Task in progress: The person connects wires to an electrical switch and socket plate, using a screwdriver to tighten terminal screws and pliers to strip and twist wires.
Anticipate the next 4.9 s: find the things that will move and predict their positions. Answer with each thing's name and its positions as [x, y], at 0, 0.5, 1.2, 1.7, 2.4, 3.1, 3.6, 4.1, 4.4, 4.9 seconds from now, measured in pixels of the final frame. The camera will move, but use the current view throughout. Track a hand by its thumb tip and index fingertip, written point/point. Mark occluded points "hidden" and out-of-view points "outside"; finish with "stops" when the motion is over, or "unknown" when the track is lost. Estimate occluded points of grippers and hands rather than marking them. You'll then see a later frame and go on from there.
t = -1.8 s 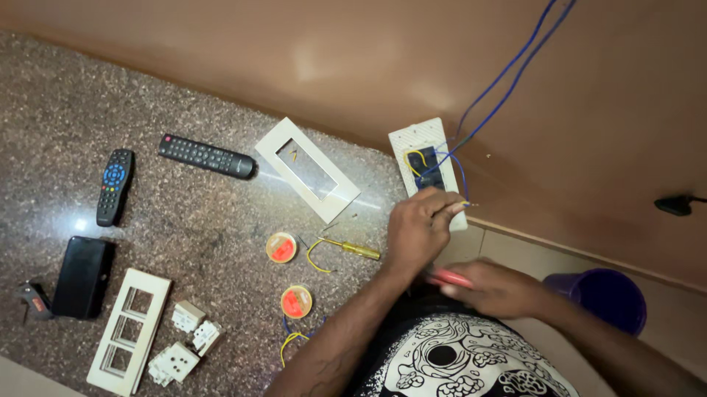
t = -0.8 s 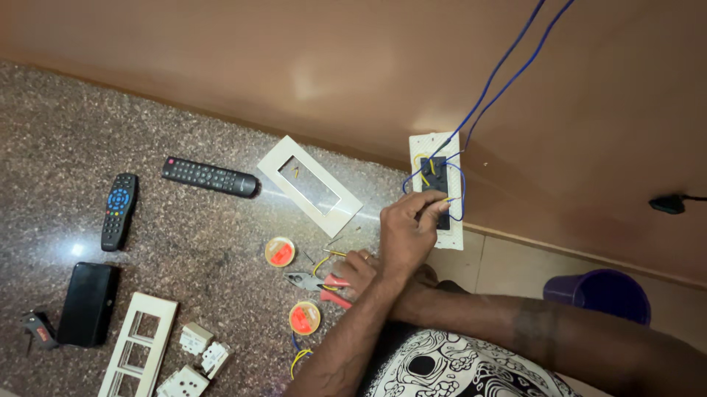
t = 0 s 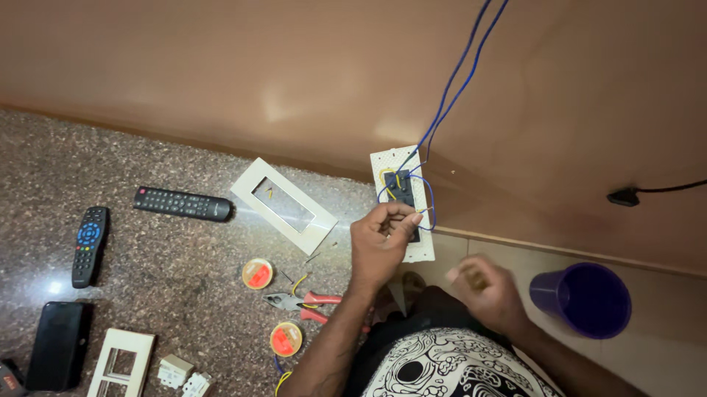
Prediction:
white switch and socket plate with wires: [401, 202] [404, 211] [408, 252] [414, 252] [411, 245] [406, 245] [404, 249] [403, 248] [402, 245] [409, 252]
yellow tester screwdriver: [402, 256] [451, 244] [463, 263] [496, 271] [489, 264] [492, 262] [484, 265] [484, 267] [483, 283] [489, 268]
left hand: [417, 216]/[414, 213] [420, 219]/[417, 218] [341, 226]/[412, 217] [341, 226]/[406, 209] [336, 229]/[398, 207] [345, 237]/[398, 212] [353, 245]/[403, 211] [348, 246]/[397, 213] [342, 241]/[393, 212] [330, 226]/[393, 211]
right hand: [442, 288]/[449, 285] [432, 244]/[425, 252] [449, 273]/[447, 284] [477, 281]/[482, 273] [463, 270]/[471, 266] [468, 269]/[473, 255] [463, 269]/[466, 271] [464, 271]/[461, 270] [466, 286]/[469, 279] [464, 271]/[467, 236]

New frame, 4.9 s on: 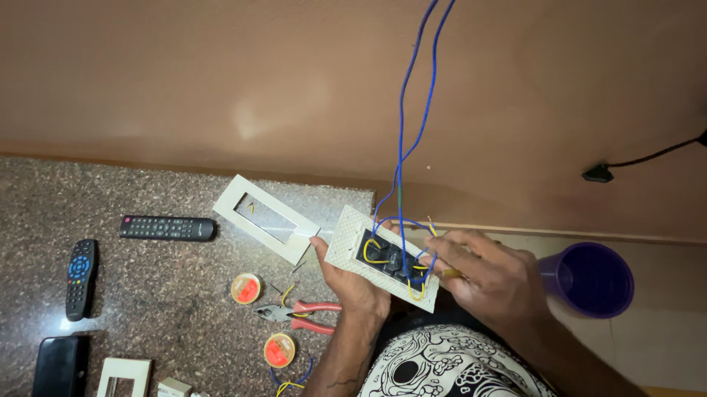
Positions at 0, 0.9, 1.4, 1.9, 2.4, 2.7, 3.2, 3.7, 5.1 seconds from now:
white switch and socket plate with wires: [387, 258] [402, 267] [401, 267] [410, 268] [411, 268] [413, 267] [413, 268] [417, 275] [401, 268]
yellow tester screwdriver: [447, 271] [443, 253] [430, 266] [442, 265] [442, 260] [443, 249] [447, 247] [431, 241] [460, 259]
left hand: [308, 240]/[368, 220] [335, 220]/[403, 221] [335, 219]/[402, 223] [350, 215]/[412, 223] [349, 215]/[415, 222] [365, 227]/[419, 233] [412, 242]/[420, 232] [416, 249]/[427, 240] [400, 247]/[405, 233]
right hand: [438, 273]/[437, 239] [428, 266]/[429, 252] [428, 272]/[414, 255] [440, 268]/[426, 251] [436, 265]/[424, 255] [422, 262]/[429, 252] [424, 260]/[424, 251] [419, 257]/[431, 251] [467, 269]/[448, 237]

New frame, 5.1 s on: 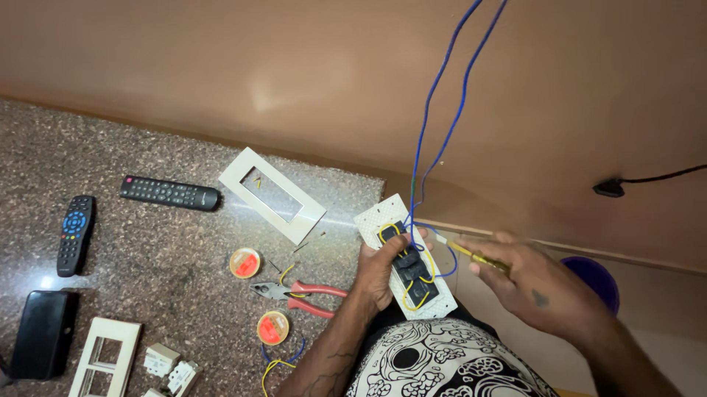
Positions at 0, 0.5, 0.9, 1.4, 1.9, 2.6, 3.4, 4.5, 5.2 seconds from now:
white switch and socket plate with wires: [405, 259] [406, 260] [406, 260] [408, 261] [409, 260] [407, 259] [406, 260] [403, 257] [382, 233]
yellow tester screwdriver: [470, 254] [452, 267] [453, 264] [450, 262] [435, 261] [441, 260] [439, 260] [445, 253] [418, 240]
left hand: [406, 237]/[412, 225] [409, 239]/[411, 226] [408, 240]/[412, 227] [414, 240]/[412, 232] [417, 241]/[413, 231] [413, 238]/[416, 227] [412, 240]/[414, 229] [408, 235]/[410, 223] [390, 214]/[389, 206]
right hand: [476, 264]/[458, 232] [448, 278]/[447, 262] [449, 274]/[446, 255] [442, 263]/[455, 268] [444, 268]/[463, 264] [436, 269]/[449, 261] [436, 271]/[439, 250] [433, 260]/[443, 244] [412, 249]/[427, 236]

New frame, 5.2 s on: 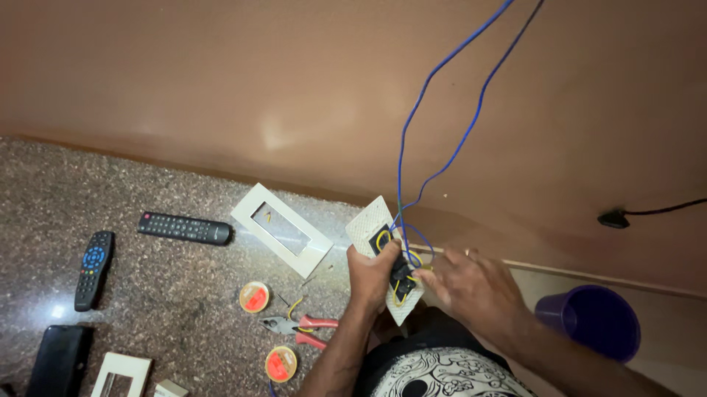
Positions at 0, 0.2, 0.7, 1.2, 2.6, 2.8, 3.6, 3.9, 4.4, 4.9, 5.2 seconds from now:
white switch and socket plate with wires: [390, 260] [386, 261] [387, 260] [378, 259] [374, 245] [378, 248] [394, 269] [390, 259] [384, 261] [385, 265] [386, 267]
yellow tester screwdriver: [425, 268] [431, 268] [433, 268] [412, 263] [406, 258] [406, 261] [424, 271] [443, 268] [418, 264] [425, 272] [418, 267]
left hand: [398, 241]/[397, 233] [394, 242]/[390, 233] [397, 241]/[397, 233] [354, 228]/[387, 230] [342, 215]/[380, 210] [340, 213]/[383, 213] [358, 222]/[402, 224] [361, 222]/[401, 216] [339, 218]/[391, 212] [352, 223]/[395, 220] [348, 225]/[393, 220]
right hand: [420, 277]/[434, 264] [425, 273]/[431, 270] [421, 273]/[434, 273] [416, 261]/[423, 266] [414, 257]/[423, 267] [415, 268]/[427, 259] [435, 284]/[444, 268] [430, 274]/[442, 268] [438, 289]/[433, 270] [426, 287]/[444, 281] [424, 261]/[435, 278]

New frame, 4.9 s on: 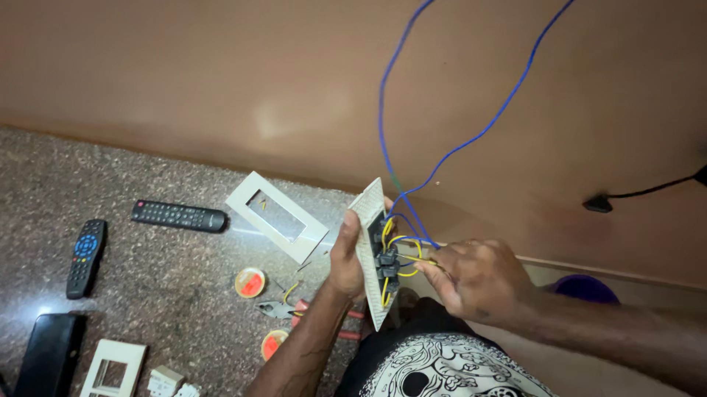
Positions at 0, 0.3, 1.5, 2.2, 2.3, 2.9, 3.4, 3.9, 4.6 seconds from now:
white switch and socket plate with wires: [379, 254] [380, 256] [386, 273] [393, 265] [394, 261] [397, 262] [397, 261] [403, 264] [398, 254]
yellow tester screwdriver: [420, 260] [413, 256] [414, 274] [438, 265] [448, 264] [438, 249] [438, 251] [447, 255] [436, 237]
left hand: [345, 211]/[389, 208] [341, 213]/[387, 208] [337, 225]/[394, 225] [328, 216]/[406, 207] [327, 216]/[405, 207] [337, 211]/[406, 210] [340, 211]/[403, 208] [357, 212]/[408, 210] [358, 204]/[406, 201]
right hand: [420, 276]/[438, 269] [419, 249]/[429, 267] [449, 296]/[429, 271] [424, 282]/[431, 256] [433, 273]/[437, 252] [425, 259]/[426, 241] [427, 259]/[433, 242] [437, 264]/[442, 251] [428, 247]/[442, 238]

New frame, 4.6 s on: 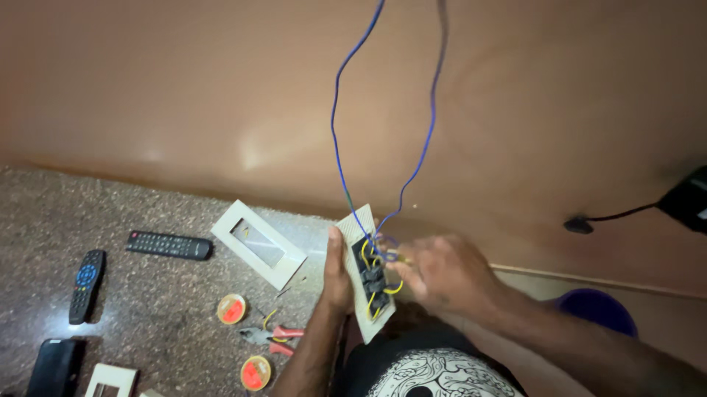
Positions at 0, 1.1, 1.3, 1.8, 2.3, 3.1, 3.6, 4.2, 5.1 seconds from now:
yellow tester screwdriver: [398, 258] [422, 288] [422, 287] [425, 288] [415, 291] [399, 288] [405, 283] [401, 284] [408, 284]
left hand: [328, 227]/[377, 222] [298, 225]/[360, 212] [297, 225]/[360, 211] [299, 223]/[364, 212] [305, 224]/[363, 217] [309, 222]/[367, 211] stops
right hand: [389, 268]/[405, 259] [403, 299]/[415, 284] [406, 299]/[417, 281] [408, 299]/[421, 285] [406, 301]/[411, 282] [403, 289]/[431, 287] [402, 296]/[409, 279] [404, 295]/[403, 275] [400, 298]/[404, 274]

